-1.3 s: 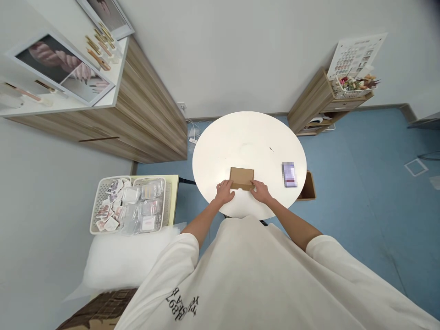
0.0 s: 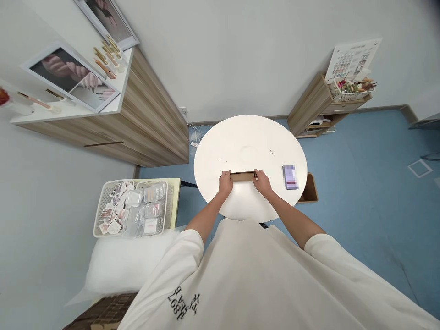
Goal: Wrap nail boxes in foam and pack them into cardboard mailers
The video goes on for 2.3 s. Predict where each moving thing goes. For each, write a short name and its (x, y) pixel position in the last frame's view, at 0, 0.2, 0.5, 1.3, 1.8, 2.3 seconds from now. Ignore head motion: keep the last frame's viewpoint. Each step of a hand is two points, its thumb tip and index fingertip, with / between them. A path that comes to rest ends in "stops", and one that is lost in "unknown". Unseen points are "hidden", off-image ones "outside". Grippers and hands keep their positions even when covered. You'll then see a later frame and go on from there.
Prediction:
brown cardboard mailer box: (242, 176) (242, 177) (242, 176) (242, 176) (240, 185) (240, 187)
left hand: (230, 179)/(233, 172) (230, 180)/(234, 173) (233, 183)/(234, 172) (230, 182)/(226, 171) (230, 195)/(231, 187) (233, 194)/(232, 190)
right hand: (255, 178)/(253, 171) (255, 178)/(253, 170) (253, 181)/(253, 170) (252, 177)/(255, 170) (251, 190)/(251, 187) (248, 193)/(248, 189)

